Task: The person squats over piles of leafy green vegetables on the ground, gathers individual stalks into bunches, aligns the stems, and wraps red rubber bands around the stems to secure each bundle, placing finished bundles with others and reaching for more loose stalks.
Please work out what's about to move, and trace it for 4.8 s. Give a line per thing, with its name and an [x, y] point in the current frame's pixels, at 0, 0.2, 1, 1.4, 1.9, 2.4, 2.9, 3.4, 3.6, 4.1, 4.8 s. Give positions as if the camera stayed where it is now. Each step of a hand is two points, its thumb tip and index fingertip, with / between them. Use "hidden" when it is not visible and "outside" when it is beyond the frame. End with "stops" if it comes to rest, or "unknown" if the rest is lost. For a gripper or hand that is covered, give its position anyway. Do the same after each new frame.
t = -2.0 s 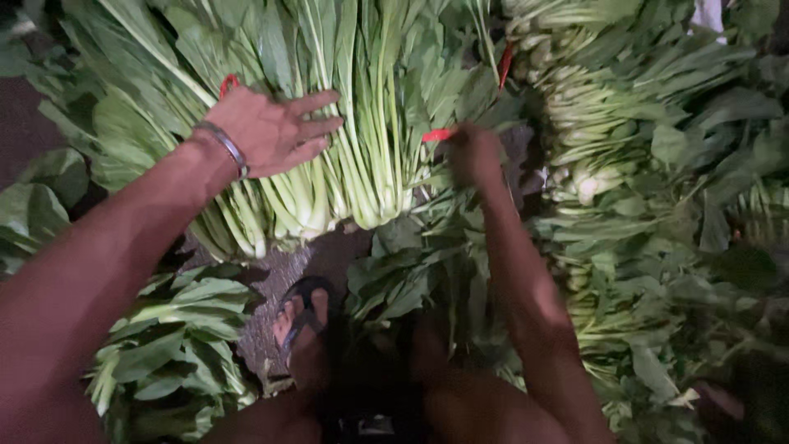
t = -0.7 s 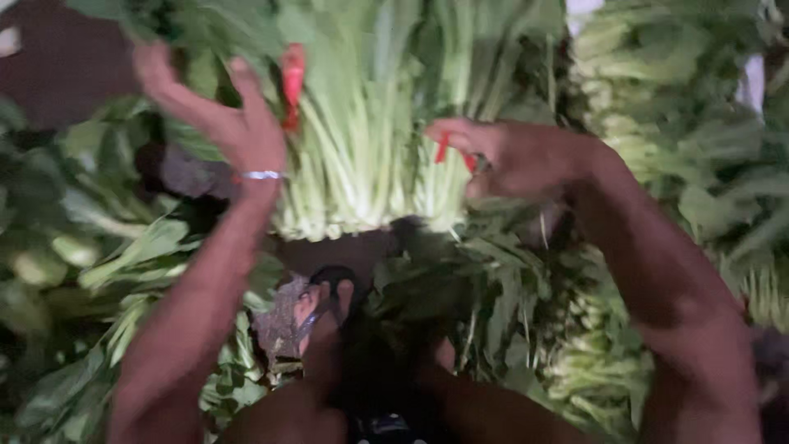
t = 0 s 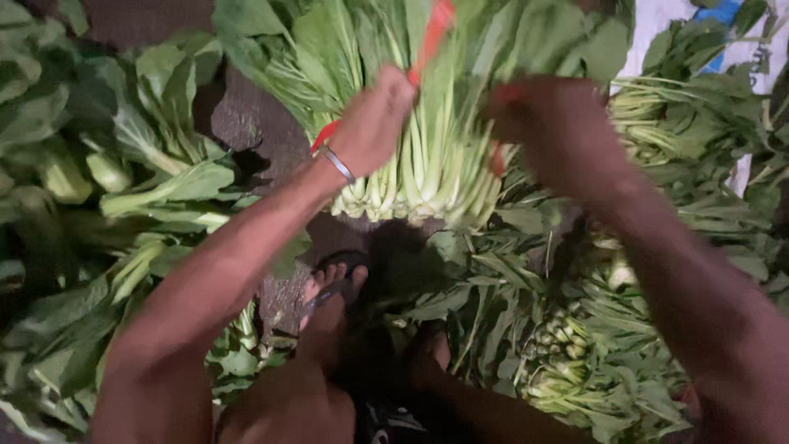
large bunch of leafy greens: [407, 99] [409, 98] [432, 110] [429, 105] [421, 109] [427, 98] [422, 87] [429, 96] [427, 93] [425, 107] [408, 106]
red plastic tie: [422, 62] [415, 121] [432, 132] [434, 134] [430, 147] [436, 143] [443, 148] [450, 149] [449, 149] [448, 156] [455, 157]
left hand: [397, 86]/[396, 96] [432, 151]/[428, 116] [429, 106]/[421, 123] [431, 109]/[413, 132] [425, 131]/[410, 137] [437, 123]/[416, 128] [443, 126]/[410, 133] [448, 131]/[405, 140] [446, 131]/[425, 134] [444, 144]/[418, 150] [445, 157]/[412, 152]
right hand: [503, 124]/[493, 127] [417, 79]/[415, 89] [463, 238]/[466, 214] [483, 298]/[476, 277] [459, 99]/[489, 90] [445, 189]/[478, 167] [369, 230]/[372, 215] [325, 232]/[320, 221] [343, 264]/[336, 256] [420, 280]/[415, 270] [412, 93]/[446, 61]

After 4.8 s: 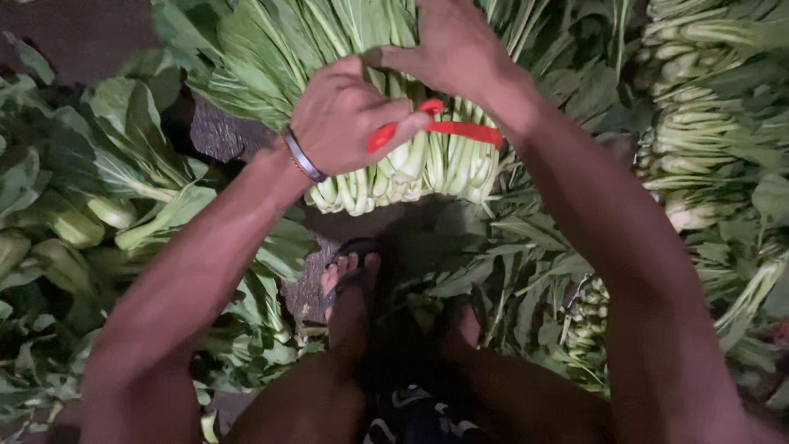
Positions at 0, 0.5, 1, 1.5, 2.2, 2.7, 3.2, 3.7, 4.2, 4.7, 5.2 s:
large bunch of leafy greens: [382, 74] [386, 64] [391, 67] [398, 65] [379, 31] [374, 32] [362, 45] [375, 55] [367, 62] [426, 84] outside
red plastic tie: [441, 126] [437, 122] [433, 103] [392, 28] [356, 96] [382, 67] [458, 135] [372, 68] [334, 93] [454, 45] outside
left hand: [428, 129]/[393, 128] [427, 130]/[393, 130] [415, 72]/[401, 90] [380, 53]/[343, 46] [404, 44]/[432, 74] [351, 35]/[379, 84] [466, 109]/[439, 167] [392, 286]/[329, 251] [465, 135]/[410, 124] [389, 143]/[366, 102] outside
right hand: [388, 55]/[423, 4] [428, 89]/[439, 25] [469, 139]/[472, 139] [439, 84]/[444, 98] [428, 91]/[417, 82] [415, 135]/[417, 95] [447, 127]/[343, 152] [354, 74]/[373, 112] outside/[394, 39] unknown

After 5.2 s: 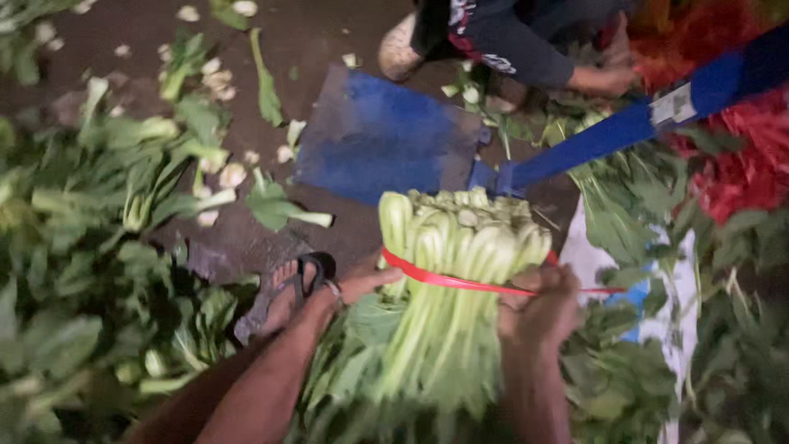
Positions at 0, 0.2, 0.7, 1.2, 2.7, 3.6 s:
large bunch of leafy greens: [438, 302] [394, 292] [367, 222] [376, 195] [375, 185] [375, 185]
red plastic tie: [456, 282] [424, 244] [392, 158] [398, 143] hidden hidden
left hand: [399, 274]/[395, 244] [359, 239]/[357, 231] [342, 178]/[340, 185] [358, 139]/[352, 146] [270, 311]/[221, 272] [396, 406]/[412, 341]
right hand: [566, 260]/[557, 266] [524, 238]/[515, 254] [484, 166]/[469, 165] [486, 140]/[471, 145] outside/[473, 443] [430, 419]/[449, 399]

